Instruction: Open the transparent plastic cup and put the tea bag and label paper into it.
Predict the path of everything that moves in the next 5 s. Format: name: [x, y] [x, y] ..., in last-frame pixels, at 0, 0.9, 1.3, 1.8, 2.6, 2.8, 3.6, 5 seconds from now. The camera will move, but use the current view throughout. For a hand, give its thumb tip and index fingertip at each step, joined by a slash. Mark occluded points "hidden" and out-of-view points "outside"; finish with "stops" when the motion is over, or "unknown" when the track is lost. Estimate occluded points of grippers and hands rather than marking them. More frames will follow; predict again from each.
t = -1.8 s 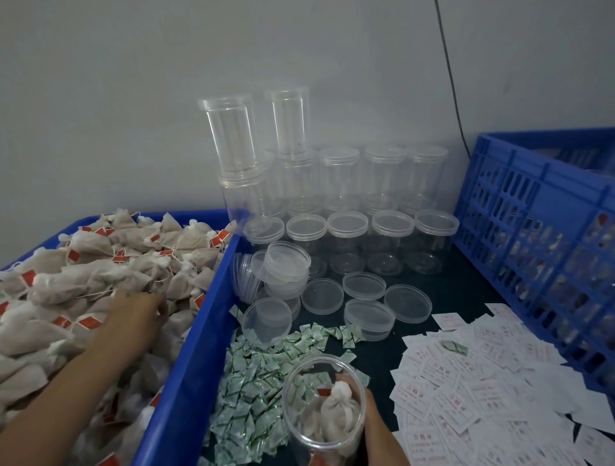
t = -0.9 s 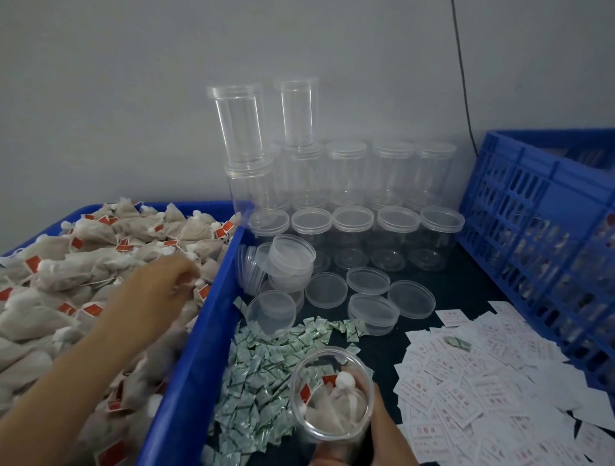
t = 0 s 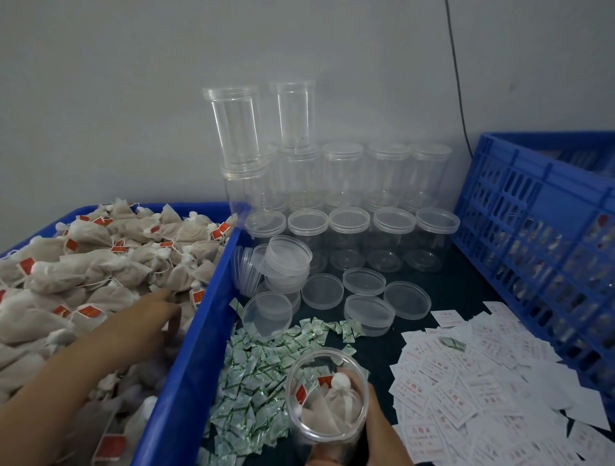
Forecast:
clear plastic cup: hidden hidden [308, 457] [306, 437] [324, 402] [325, 402] [371, 426] [370, 426]
tea bag with red tag: hidden hidden [305, 457] [308, 446] [327, 411] [327, 410] [371, 434] [370, 435]

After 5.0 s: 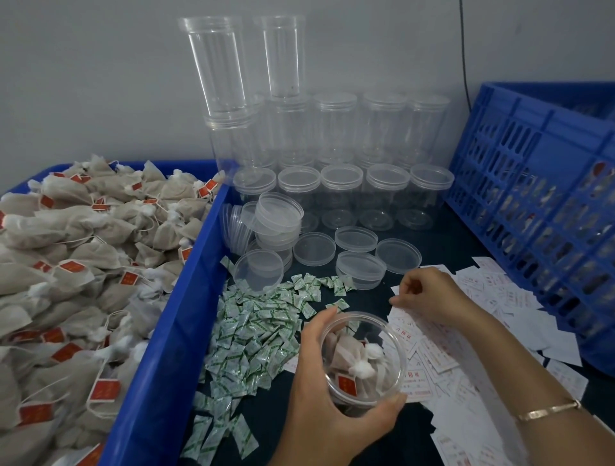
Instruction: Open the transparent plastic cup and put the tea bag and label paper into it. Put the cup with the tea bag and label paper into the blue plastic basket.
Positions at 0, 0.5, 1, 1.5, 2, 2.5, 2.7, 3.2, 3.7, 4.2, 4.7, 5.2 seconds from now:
clear plastic cup: [361, 363] [361, 362] [362, 365] [373, 351] outside outside outside outside outside outside outside outside
white label paper: [404, 295] [407, 293] [359, 366] [374, 381] outside outside outside hidden hidden hidden hidden hidden
left hand: [409, 408]/[351, 311] [412, 405]/[350, 308] [400, 401]/[354, 307] [432, 393]/[376, 286] outside/[594, 145] outside outside outside outside outside outside outside
right hand: [391, 301]/[403, 301] [395, 272]/[402, 274] [340, 349]/[331, 322] [344, 362]/[355, 308] outside/[525, 193] outside outside outside outside outside outside outside

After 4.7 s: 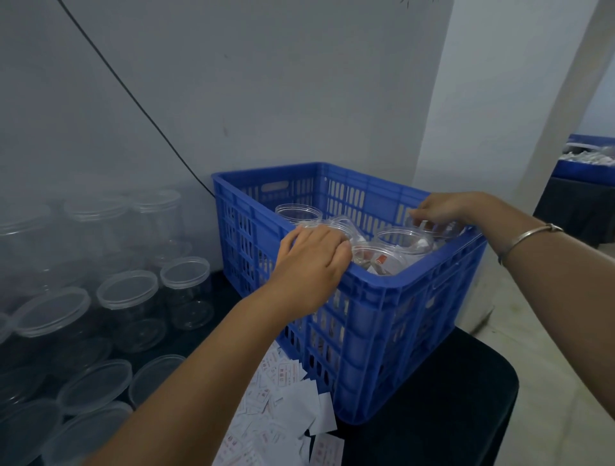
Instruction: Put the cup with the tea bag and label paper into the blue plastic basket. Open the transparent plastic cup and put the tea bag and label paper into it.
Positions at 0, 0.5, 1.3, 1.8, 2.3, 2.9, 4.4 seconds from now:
clear plastic cup: [437, 233] [430, 223] [420, 229] [431, 234] [433, 232] hidden hidden
clear plastic cup: [189, 297] [189, 297] [189, 297] [189, 297] [189, 297] [189, 297] [19, 414]
clear plastic lid: [184, 272] [184, 272] [184, 272] [184, 272] [184, 272] [184, 272] outside
left hand: [335, 240]/[346, 245] [341, 237]/[352, 244] [339, 237]/[346, 249] [341, 240]/[349, 252] [349, 238]/[357, 225] [110, 292]/[128, 277] outside
right hand: [409, 210]/[417, 230] [451, 212]/[442, 211] [426, 222]/[415, 223] [441, 230]/[428, 230] [408, 207]/[405, 184] [151, 267]/[151, 256] outside

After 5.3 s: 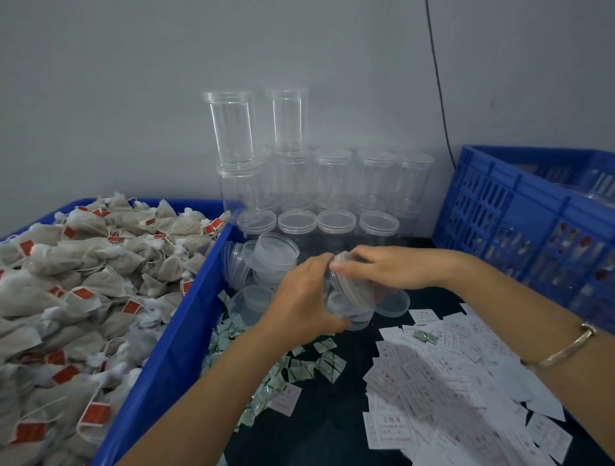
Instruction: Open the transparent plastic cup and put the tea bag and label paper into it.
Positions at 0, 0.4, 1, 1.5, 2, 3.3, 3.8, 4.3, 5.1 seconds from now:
clear plastic cup: [334, 288] [330, 288] [330, 297] [328, 299] [329, 307] [321, 313] [317, 311] [310, 315] [312, 381]
clear plastic lid: [354, 282] [349, 280] [352, 292] [350, 294] [349, 299] [344, 306] [348, 292] [386, 286] [383, 293]
left hand: [354, 320]/[342, 258] [353, 320]/[336, 252] [351, 329]/[335, 263] [348, 331]/[331, 264] [350, 336]/[332, 270] [339, 341]/[325, 279] [333, 339]/[318, 276] [331, 345]/[311, 275] [319, 377]/[266, 293]
right hand: [330, 279]/[334, 261] [344, 311]/[330, 261] [339, 299]/[333, 273] [338, 311]/[330, 248] [336, 333]/[325, 278] [320, 337]/[320, 267] [327, 315]/[332, 269] [369, 288]/[396, 289] [294, 426]/[305, 333]

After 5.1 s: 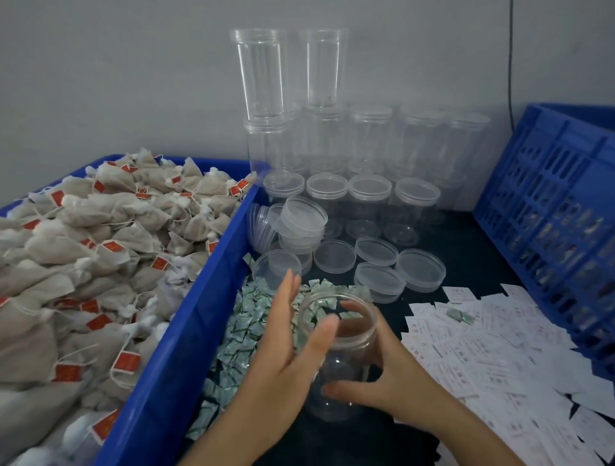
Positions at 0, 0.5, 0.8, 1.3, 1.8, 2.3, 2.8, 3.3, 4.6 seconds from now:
clear plastic cup: [337, 351] [324, 348] stops
tea bag with red tag: hidden hidden hidden [206, 227] [314, 323] [325, 369] [325, 369] [325, 368] [322, 374]
tea bag with red tag: hidden hidden hidden hidden hidden [198, 242] [206, 240] [208, 216] [335, 354]
left hand: [357, 352]/[295, 258] [198, 242]/[209, 221] [227, 247]/[224, 226] [220, 217]/[209, 220] [303, 277]/[302, 263] [176, 254]/[184, 244] [204, 253]/[206, 248] [206, 174]/[215, 181] [201, 243]/[209, 239]
right hand: [319, 394]/[334, 302] [301, 403]/[332, 313] stops

